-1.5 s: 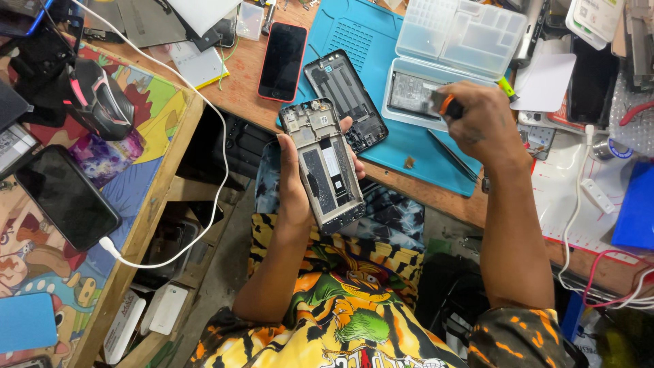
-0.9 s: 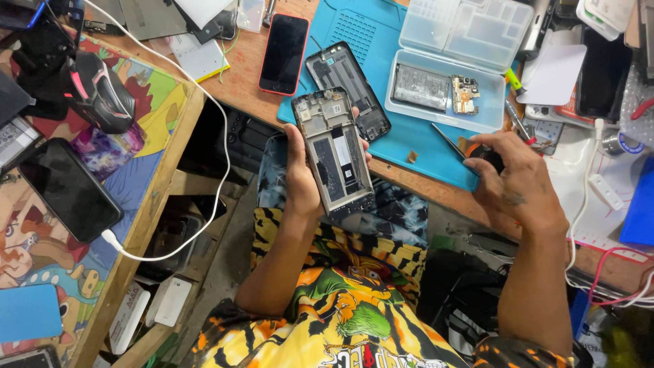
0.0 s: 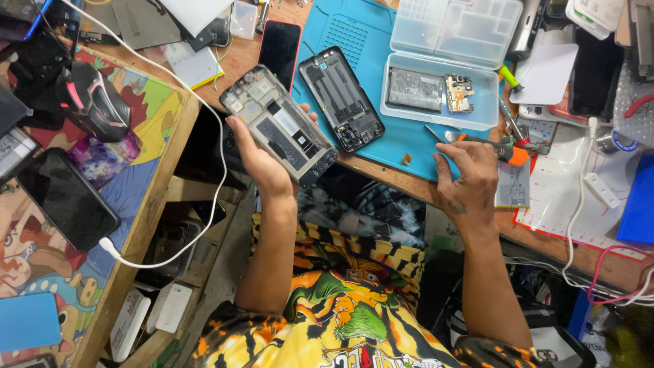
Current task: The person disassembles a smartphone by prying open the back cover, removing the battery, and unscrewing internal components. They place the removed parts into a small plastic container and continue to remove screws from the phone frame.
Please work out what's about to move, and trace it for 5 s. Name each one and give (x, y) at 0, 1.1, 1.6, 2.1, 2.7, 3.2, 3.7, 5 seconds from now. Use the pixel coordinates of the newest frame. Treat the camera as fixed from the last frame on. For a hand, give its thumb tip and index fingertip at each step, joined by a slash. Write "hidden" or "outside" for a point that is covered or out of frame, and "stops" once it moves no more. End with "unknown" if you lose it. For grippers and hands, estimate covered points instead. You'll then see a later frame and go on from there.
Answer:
silver and black phone inner frame: (278, 126) (388, 159) (389, 167) stops
orange and black pry opener tool: (490, 147) (469, 141) stops
silver precision screwdriver with red cap: (512, 122) (514, 122) (527, 172) (486, 169) (473, 151) (470, 151) (473, 151) (465, 151)
left hand: (226, 122)/(280, 95) (391, 169)/(389, 171) (392, 183)/(386, 197) (394, 184)/(390, 197) (418, 205)/(440, 183) (413, 207)/(438, 186) (413, 207)/(437, 187) (413, 206)/(435, 192)
right hand: (437, 156)/(440, 147) (514, 131)/(524, 134) (538, 180)/(558, 181) (476, 170)/(507, 157) (453, 155)/(502, 134) (450, 154)/(497, 133) (456, 153)/(507, 129) (447, 156)/(482, 132)

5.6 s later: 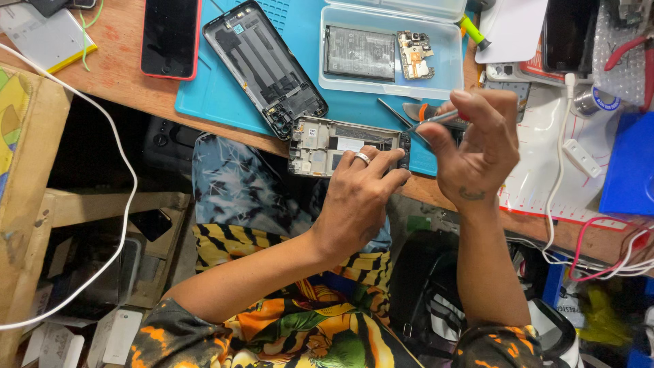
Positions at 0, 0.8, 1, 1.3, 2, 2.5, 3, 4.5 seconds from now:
silver precision screwdriver with red cap: (440, 120) (451, 115) (449, 116) (447, 112) (467, 114) (417, 131) (409, 133) (411, 132)
left hand: (376, 196)/(406, 172) (376, 196)/(409, 170) (375, 191)/(410, 167) (379, 190)/(411, 166) (392, 182)/(410, 164) (385, 187)/(408, 172) (380, 193)/(406, 171) (380, 193)/(404, 177)
right hand: (427, 125)/(464, 85) (450, 115)/(485, 78) (435, 123)/(480, 85) (426, 132)/(476, 89) (450, 118)/(519, 86) (411, 131)/(416, 125) (415, 137)/(423, 128) (415, 136)/(423, 128)

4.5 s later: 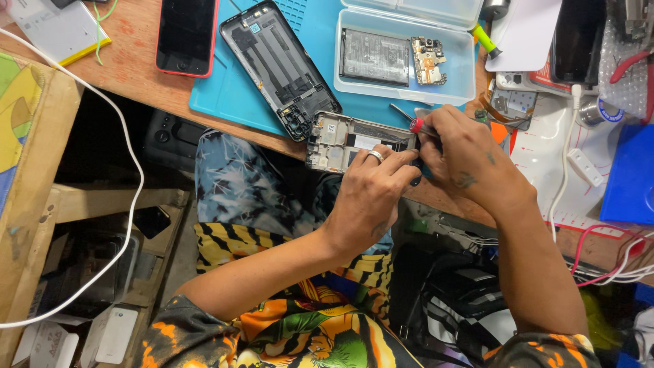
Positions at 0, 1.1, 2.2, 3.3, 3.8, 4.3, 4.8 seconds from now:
silver precision screwdriver with red cap: (419, 132) (467, 133) (463, 138) (464, 130) (465, 127) (471, 129) (435, 127)
left hand: (388, 193)/(413, 176) (390, 192)/(418, 170) (391, 187)/(416, 169) (398, 185)/(414, 170) stops
right hand: (423, 136)/(431, 128) (450, 128)/(488, 118) (446, 131)/(483, 110) (450, 135)/(485, 98) (437, 128)/(482, 89) (455, 123)/(491, 83) (425, 127)/(432, 117)

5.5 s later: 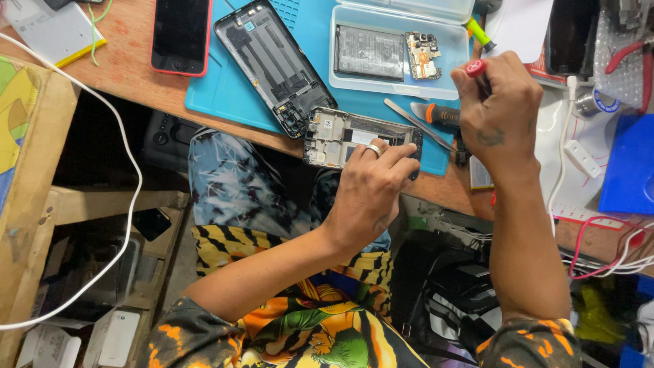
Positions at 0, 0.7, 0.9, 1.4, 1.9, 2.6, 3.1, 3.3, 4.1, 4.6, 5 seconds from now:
silver precision screwdriver with red cap: (479, 79) (517, 134) (476, 141) (470, 135) (470, 128) (465, 130) (471, 127) (496, 125) (427, 128) (418, 136) (418, 135)
right hand: (461, 74)/(469, 82) (497, 127)/(517, 122) (459, 133)/(503, 119) (454, 127)/(489, 119) (446, 124)/(490, 110) (452, 139)/(476, 92) (454, 123)/(495, 87) (484, 113)/(523, 81) (424, 133)/(437, 136) (422, 143)/(430, 132) (420, 142)/(432, 130)

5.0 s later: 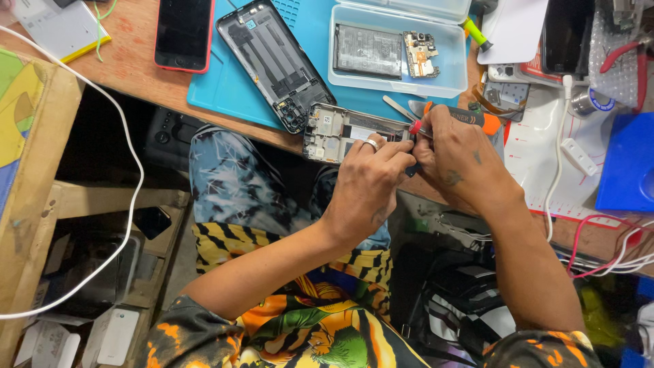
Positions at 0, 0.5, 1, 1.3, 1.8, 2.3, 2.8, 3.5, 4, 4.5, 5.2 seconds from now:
silver precision screwdriver with red cap: (418, 132) (479, 76) (495, 121) (472, 146) (470, 143) (467, 141) (468, 135) (471, 138) (447, 138) (423, 152) (487, 79)
left hand: (396, 176)/(409, 165) (399, 176)/(414, 161) (389, 176)/(419, 145) (396, 174)/(419, 128) (397, 175)/(417, 128) (399, 174)/(417, 128) (397, 174)/(417, 128) (397, 174)/(415, 131) (399, 175)/(417, 131) (402, 177)/(417, 132) (397, 175)/(423, 137)
right hand: (420, 139)/(432, 127) (466, 74)/(475, 69) (503, 103)/(488, 114) (456, 144)/(498, 122) (456, 137)/(489, 125) (442, 140)/(483, 123) (437, 155)/(490, 111) (447, 137)/(489, 101) (441, 144)/(449, 125) (426, 155)/(429, 143) (477, 74)/(481, 81)

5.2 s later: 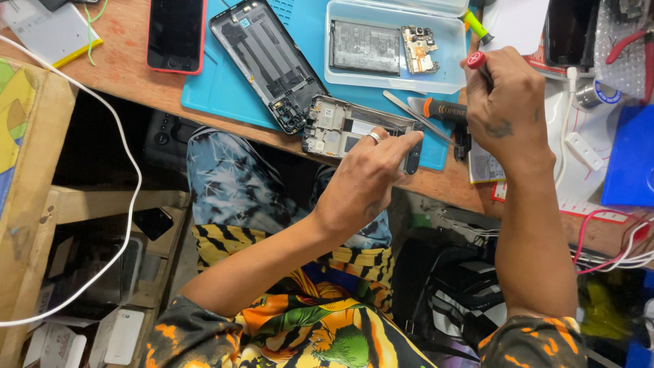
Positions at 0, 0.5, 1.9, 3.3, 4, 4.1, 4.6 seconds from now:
silver precision screwdriver with red cap: (483, 72) (484, 135) (456, 147) (463, 136) (496, 133) (488, 127) (427, 145)
left hand: (393, 172)/(418, 133) (400, 172)/(421, 138) stops
right hand: (473, 66)/(477, 74) (470, 127)/(486, 120) (445, 146)/(460, 125) (448, 138)/(480, 106) (488, 128)/(525, 89) (481, 136)/(515, 83) (421, 148)/(428, 143)

